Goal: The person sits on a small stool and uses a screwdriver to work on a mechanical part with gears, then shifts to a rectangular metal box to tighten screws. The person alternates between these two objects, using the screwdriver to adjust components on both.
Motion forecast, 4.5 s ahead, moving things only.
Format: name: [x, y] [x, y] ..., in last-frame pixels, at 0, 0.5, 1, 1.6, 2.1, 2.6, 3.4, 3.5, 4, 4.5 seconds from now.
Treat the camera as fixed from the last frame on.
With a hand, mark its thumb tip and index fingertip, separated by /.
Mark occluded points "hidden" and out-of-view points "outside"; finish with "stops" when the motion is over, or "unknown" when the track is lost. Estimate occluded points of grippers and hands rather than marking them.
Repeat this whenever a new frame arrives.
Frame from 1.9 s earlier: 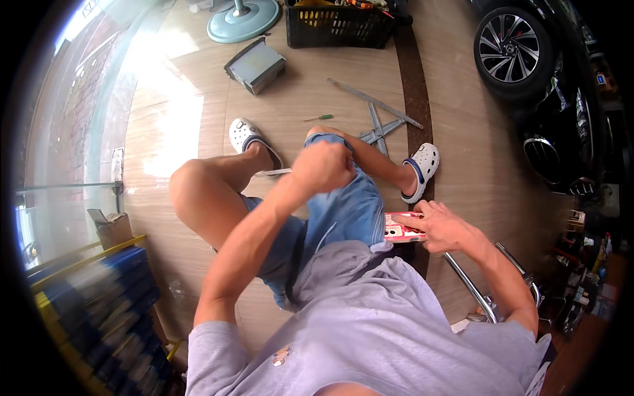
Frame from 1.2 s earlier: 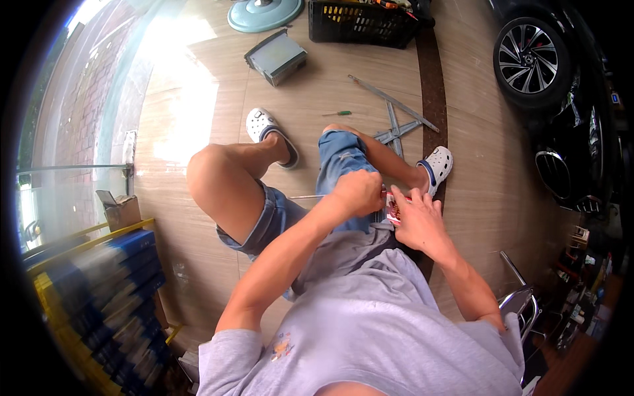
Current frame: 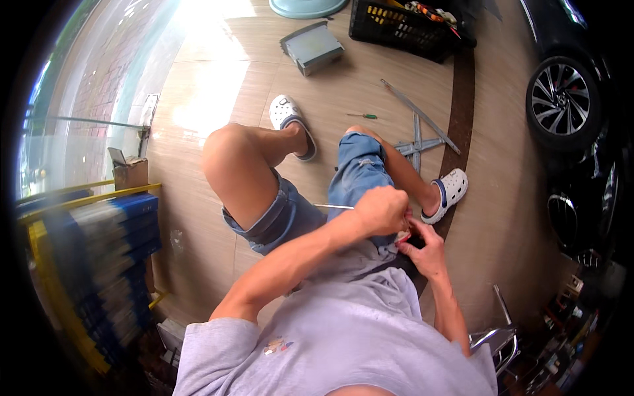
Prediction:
phone in red and white case: [402, 238] [409, 242] [421, 254] hidden hidden hidden hidden hidden hidden hidden
red-handled screwdriver: [357, 208] [366, 214] [384, 214] [349, 90] [481, 74] [441, 103] [482, 123] [486, 128] [489, 124] [494, 90]
geared metal window regulator with motor: [408, 148] [408, 148] [408, 148] [408, 148] [408, 148] [408, 148] [383, 158] [387, 160] [391, 139] [402, 117]
left hand: [403, 221]/[399, 215] [413, 226]/[402, 222] [413, 206]/[403, 203] [388, 89]/[386, 99] [516, 86]/[497, 89] [405, 76]/[411, 72] [350, 179]/[332, 176] [352, 179]/[340, 179] [360, 155]/[360, 154] [381, 111]/[382, 115]
right hand: [397, 245]/[412, 219] [407, 224]/[411, 235] [422, 238]/[421, 249] [402, 242]/[403, 237] [477, 181]/[489, 157] [435, 98]/[438, 92] [494, 111]/[488, 111] [497, 115]/[491, 116] [489, 112]/[487, 113] [499, 75]/[490, 76]

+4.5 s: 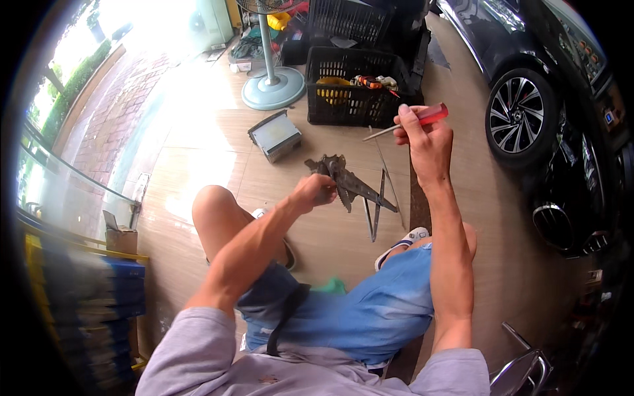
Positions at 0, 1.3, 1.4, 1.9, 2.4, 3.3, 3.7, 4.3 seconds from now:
red-handled screwdriver: [406, 124] [360, 146] [359, 146] [355, 141] [357, 140] [359, 153] [368, 152] [354, 162]
geared metal window regulator with motor: [355, 184] [340, 178] [337, 178] [332, 172] [338, 177] [330, 185] [333, 187] [321, 190]
left hand: [332, 181]/[334, 185] [316, 194]/[311, 201] [313, 193]/[308, 201] [315, 190]/[309, 196] [316, 194]/[311, 200] [315, 202]/[312, 207] [317, 207]/[316, 211] [312, 207]/[312, 213]
right hand: [403, 108]/[402, 113] [389, 119]/[381, 130] [388, 120]/[381, 130] [382, 117]/[377, 125] [383, 115]/[377, 126] [384, 125]/[383, 146] [400, 127]/[397, 131] [381, 130]/[377, 133]

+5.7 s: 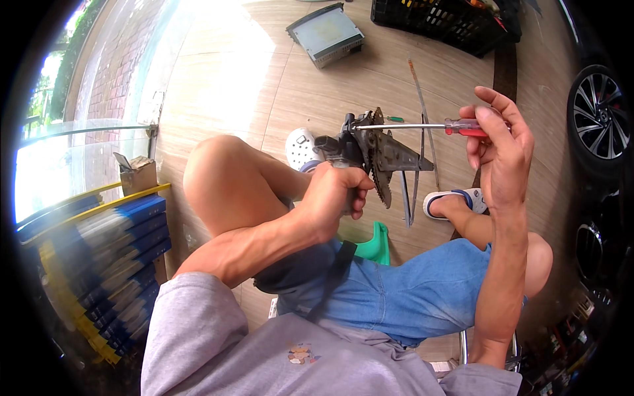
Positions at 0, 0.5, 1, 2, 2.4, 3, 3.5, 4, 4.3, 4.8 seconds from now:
red-handled screwdriver: [436, 126] [450, 124] hidden hidden hidden hidden hidden hidden hidden hidden
geared metal window regulator with motor: [382, 154] [380, 156] [370, 163] [355, 160] [369, 189] [354, 175] [398, 178] stops
left hand: [366, 177]/[365, 187] [363, 179]/[360, 185] [375, 182]/[373, 193] [375, 190]/[374, 193] [365, 181]/[365, 187] [339, 169]/[336, 172] [364, 179]/[356, 183] [312, 140]/[308, 136] [314, 131]/[305, 128] [312, 119]/[308, 121]
right hand: [486, 102]/[482, 88] [500, 97]/[495, 87] [369, 111]/[376, 104] [363, 127]/[365, 112] [354, 137]/[355, 132] [334, 135]/[337, 133] [357, 161]/[359, 156] [354, 161]/[356, 156] [362, 170]/[364, 165] [359, 171]/[361, 167]

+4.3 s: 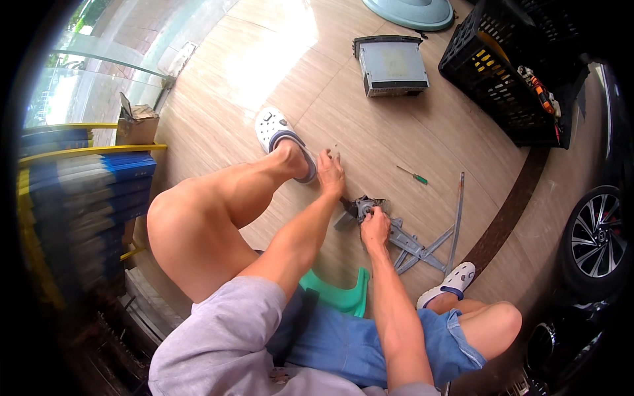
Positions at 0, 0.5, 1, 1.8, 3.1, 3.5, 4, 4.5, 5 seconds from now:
red-handled screwdriver: hidden hidden [367, 245] [472, 200] [466, 98] [466, 99] [460, 102] [451, 89] [448, 78]
small metal screw: [335, 147] [337, 143] hidden hidden [414, 58] [414, 56] [411, 57] [402, 53] [400, 59]
left hand: [336, 156]/[328, 149] [339, 143]/[334, 142] [352, 151]/[346, 151] [438, 93]/[428, 92] [412, 60]/[421, 68] [413, 59]/[422, 65] [406, 58]/[418, 66] [401, 55]/[411, 62] [397, 59]/[411, 65]
right hand: [368, 214]/[371, 208] [365, 214]/[368, 210] [381, 194]/[383, 192] [516, 200]/[512, 200] [520, 95]/[514, 89] [520, 97]/[517, 94] [514, 108]/[507, 103] [494, 87]/[494, 85] [460, 61]/[444, 66]

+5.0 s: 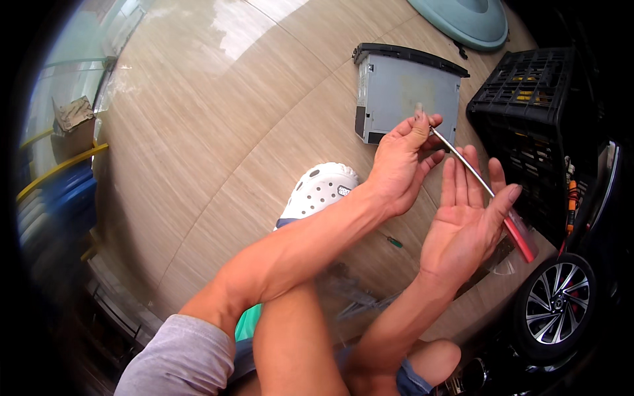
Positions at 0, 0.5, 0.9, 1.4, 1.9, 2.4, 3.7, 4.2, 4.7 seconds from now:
red-handled screwdriver: [489, 193] [480, 182] [482, 191] [499, 166] [497, 178] [501, 174] [477, 195] [475, 200] [487, 196]
small metal screw: [431, 128] [425, 114] [434, 121] [436, 114] [439, 121] [438, 125] [428, 121] [434, 119] [436, 121]
left hand: [424, 111]/[440, 121] [411, 100]/[429, 109] [427, 106]/[438, 115] [431, 102]/[445, 111] [431, 106]/[441, 116] [434, 111]/[440, 121] [418, 112]/[429, 121] [422, 114]/[433, 123] [426, 113]/[439, 124]
right hand: [524, 196]/[492, 163] [476, 137]/[444, 124] [471, 136]/[444, 124] [472, 119]/[450, 116] [473, 127]/[451, 120] [473, 123]/[449, 123] [460, 138]/[438, 126] [468, 142]/[444, 128] [483, 142]/[449, 131]

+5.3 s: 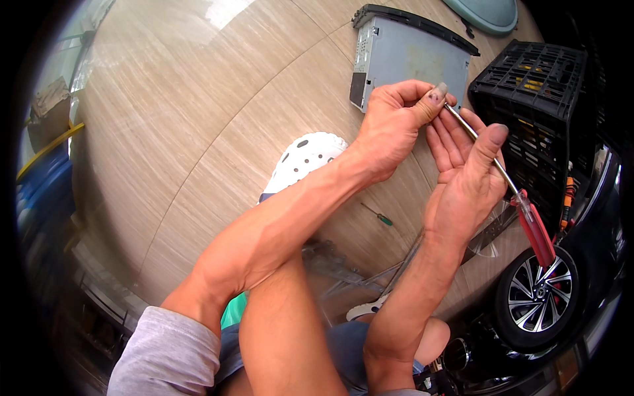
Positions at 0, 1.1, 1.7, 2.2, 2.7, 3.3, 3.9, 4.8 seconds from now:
red-handled screwdriver: [509, 184] [525, 154] [524, 93] [524, 82] [522, 75] [524, 76] [521, 82] [445, 111]
rectangular gray metal car stereo box: [412, 60] [412, 60] [412, 60] [412, 60] [412, 60] [412, 60] [412, 60] [392, 71]
small metal screw: [445, 103] [464, 90] [468, 69] [469, 65] [468, 65] hidden hidden hidden
left hand: [442, 87]/[449, 102] [458, 79]/[462, 90] [438, 88]/[439, 95] [440, 89]/[439, 97] [442, 94]/[439, 96] [578, 127]/[577, 103] [563, 118]/[563, 104] [425, 35]/[394, 19]
right hand: [508, 127]/[461, 113] [505, 98]/[476, 95] [492, 59]/[477, 67] [489, 52]/[475, 60] [483, 49]/[475, 60] [482, 46]/[476, 66] [499, 66]/[499, 58] [436, 118]/[429, 111]

